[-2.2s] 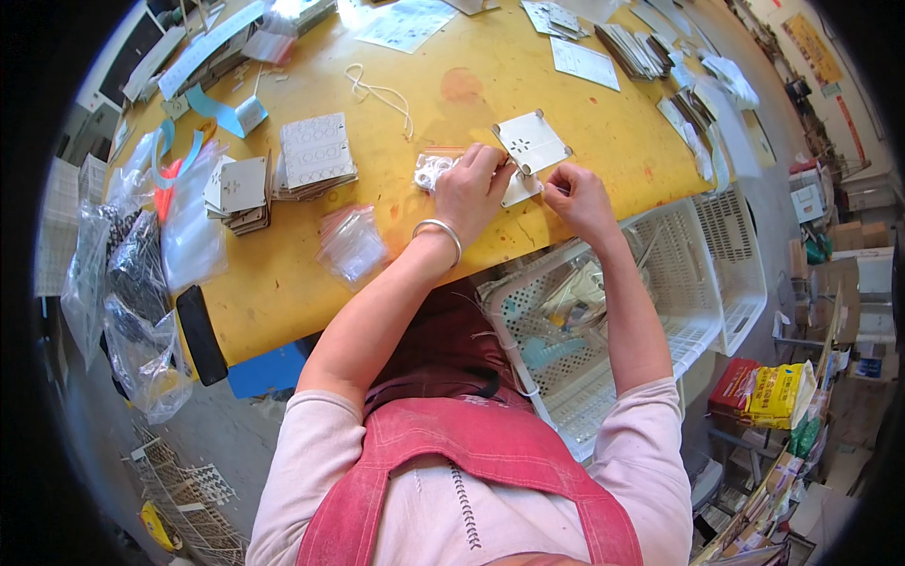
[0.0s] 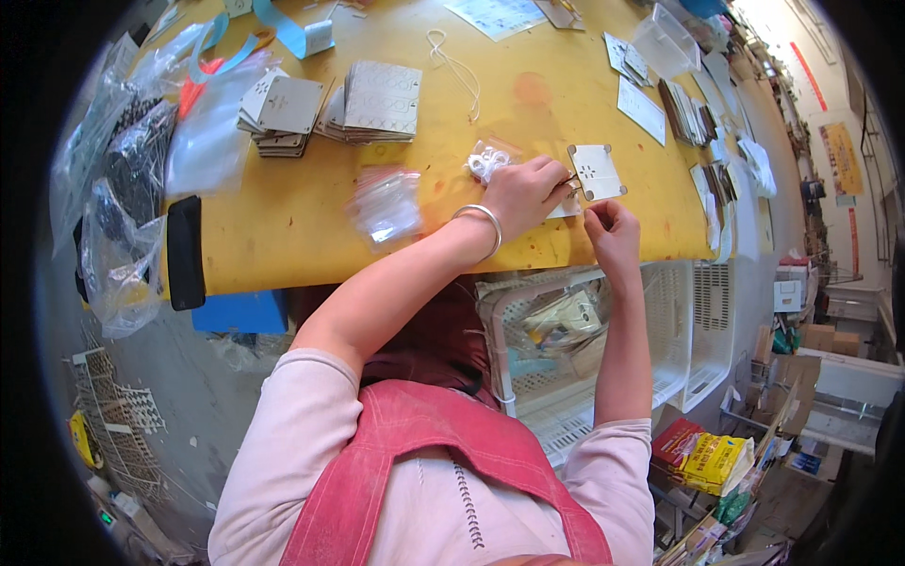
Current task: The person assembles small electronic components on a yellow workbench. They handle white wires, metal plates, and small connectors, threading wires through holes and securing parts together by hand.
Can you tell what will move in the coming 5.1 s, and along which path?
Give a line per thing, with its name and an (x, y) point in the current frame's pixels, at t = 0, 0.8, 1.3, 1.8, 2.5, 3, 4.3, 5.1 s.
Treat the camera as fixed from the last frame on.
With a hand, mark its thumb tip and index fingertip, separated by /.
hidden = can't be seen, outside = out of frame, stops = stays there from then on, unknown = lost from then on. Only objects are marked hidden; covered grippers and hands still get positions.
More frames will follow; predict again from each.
short thin white string: (584, 207) (582, 206) (586, 200) (589, 198) hidden hidden (585, 194) (568, 222)
left hand: (568, 187)/(560, 180) (567, 180)/(563, 172) (570, 178)/(566, 169) (568, 181)/(565, 170) (569, 178)/(565, 166) (568, 179)/(565, 167) (554, 172)/(549, 164) (568, 215)/(551, 231)
right hand: (584, 212)/(586, 217) (583, 207)/(585, 211) (589, 204)/(589, 208) (592, 201)/(594, 205) (594, 197)/(595, 200) (590, 194)/(592, 198) (589, 197)/(587, 199) (566, 225)/(562, 225)

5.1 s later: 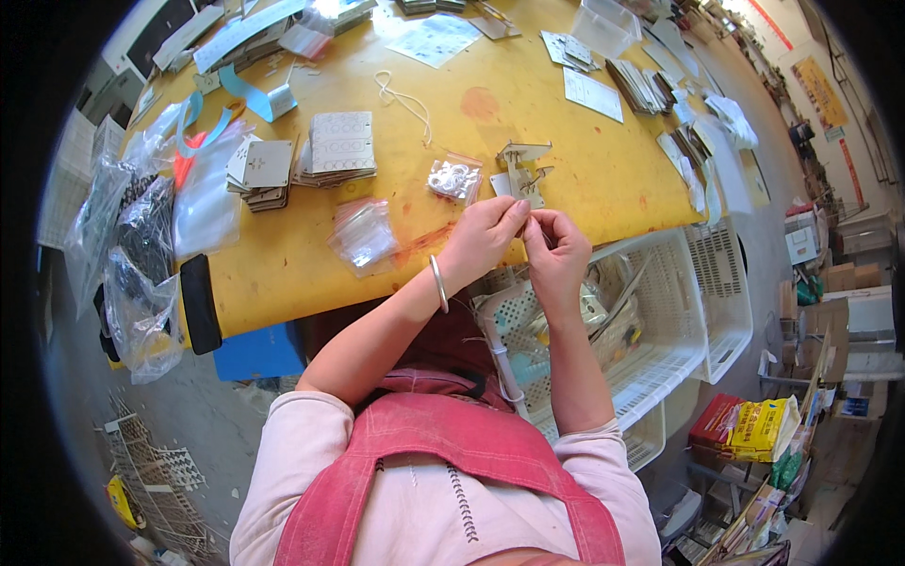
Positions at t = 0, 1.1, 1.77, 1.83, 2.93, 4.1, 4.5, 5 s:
short thin white string: (529, 214) (482, 271) (498, 282) (501, 291) (541, 191) (538, 182) stops
left hand: (526, 207)/(518, 227) (477, 261)/(462, 275) (461, 257)/(459, 268) (463, 258)/(462, 269) (456, 255)/(452, 259) (449, 257)/(445, 260) stops
right hand: (527, 216)/(524, 218) (483, 278)/(487, 276) (531, 294)/(533, 294) (539, 318)/(541, 317) (543, 191)/(540, 198) (537, 182)/(534, 187) stops

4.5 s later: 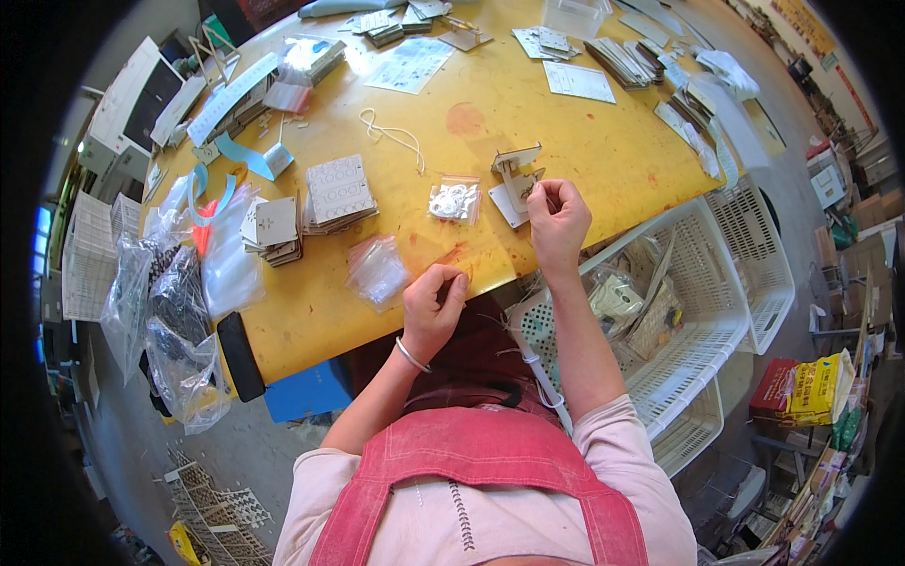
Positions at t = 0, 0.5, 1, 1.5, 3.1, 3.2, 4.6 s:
left hand: (462, 278)/(460, 282) (462, 278)/(460, 282) (461, 277)/(460, 281) (463, 279)/(461, 282) (524, 181)/(532, 174) (525, 182)/(532, 174) (531, 191)/(529, 204)
right hand: (534, 186)/(533, 192) (532, 186)/(531, 191) (533, 185)/(532, 191) (537, 185)/(534, 192) (543, 189)/(544, 194) (543, 189)/(544, 194) (534, 209)/(538, 206)

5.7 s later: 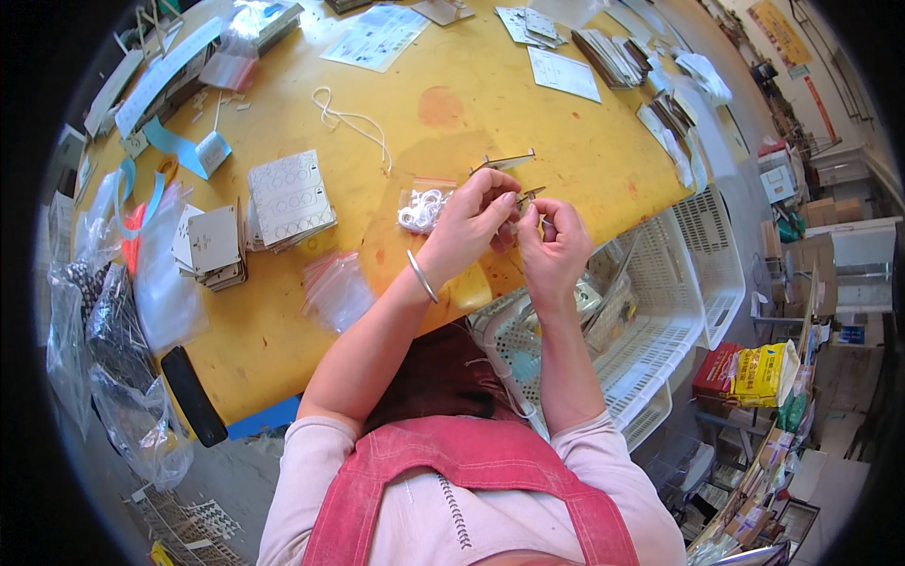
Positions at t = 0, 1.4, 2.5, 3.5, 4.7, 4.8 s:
short thin white string: (523, 202) (516, 215) (546, 375) (515, 384) (512, 241) (522, 224)
left hand: (511, 195)/(514, 194) (515, 197)/(511, 216) (426, 324)/(423, 346) (396, 372)/(391, 355) (480, 211)/(473, 220) (488, 204)/(486, 198)
right hand: (527, 209)/(533, 207) (517, 220)/(517, 217) (700, 392)/(680, 400) (545, 339)/(539, 354) (518, 250)/(521, 250) (527, 235)/(530, 235)

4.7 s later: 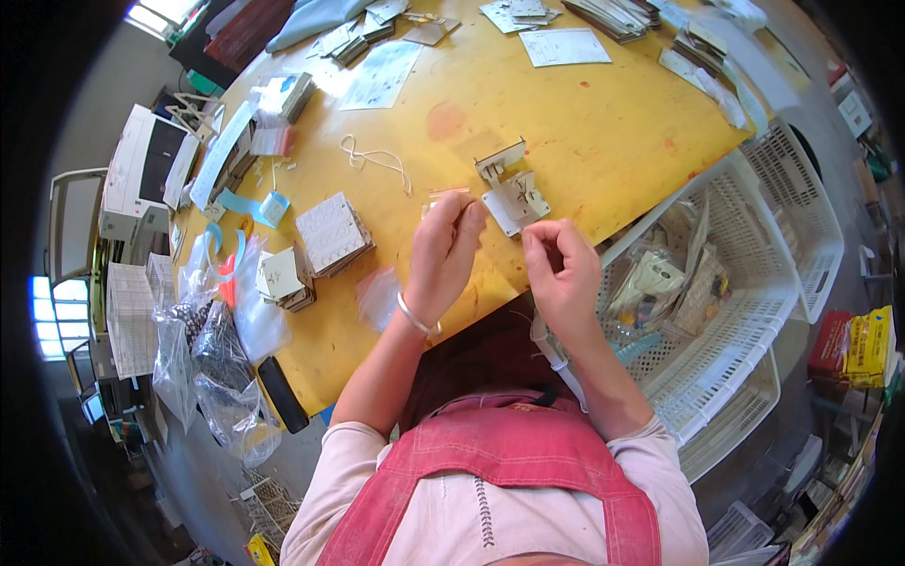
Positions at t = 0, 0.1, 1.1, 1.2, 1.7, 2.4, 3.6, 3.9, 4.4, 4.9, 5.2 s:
short thin white string: (518, 231) (522, 212) (519, 189) stops
left hand: (480, 209)/(479, 218) (489, 201)/(486, 195) (508, 190)/(512, 173) (509, 188)/(511, 173) (512, 193)/(522, 161) (506, 190)/(531, 163) (508, 187)/(531, 162) (514, 185)/(530, 162) unknown
right hand: (525, 239)/(529, 238) (530, 222)/(534, 221) (516, 200)/(522, 197) stops

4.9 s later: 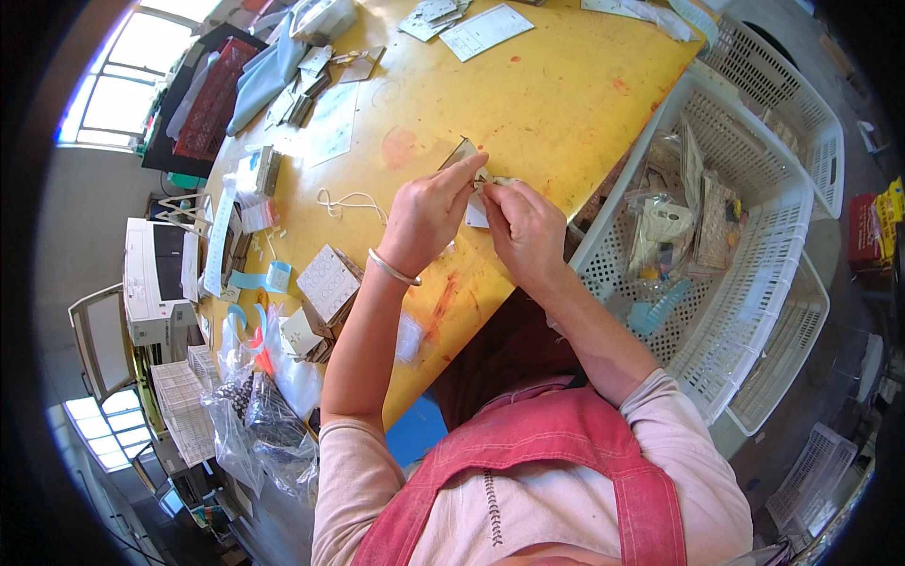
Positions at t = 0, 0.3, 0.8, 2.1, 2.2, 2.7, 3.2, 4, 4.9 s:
short thin white string: (482, 184) (482, 184) (484, 183) (481, 185) (481, 185) (467, 181) (474, 226) (483, 192) (483, 187)
left hand: (467, 185)/(478, 159) (466, 187)/(479, 158) (472, 188)/(481, 160) (473, 194)/(483, 158) (473, 193)/(482, 158) (458, 194)/(455, 173) (470, 227)/(464, 230) (484, 201)/(478, 157) (481, 194)/(478, 158)
right hand: (487, 199)/(487, 190) (487, 197)/(487, 190) (488, 196)/(487, 186) (484, 193)/(486, 183) (484, 194)/(487, 181) (482, 202)/(491, 179) (475, 241)/(478, 215) (497, 193)/(500, 190) (488, 193)/(491, 191)

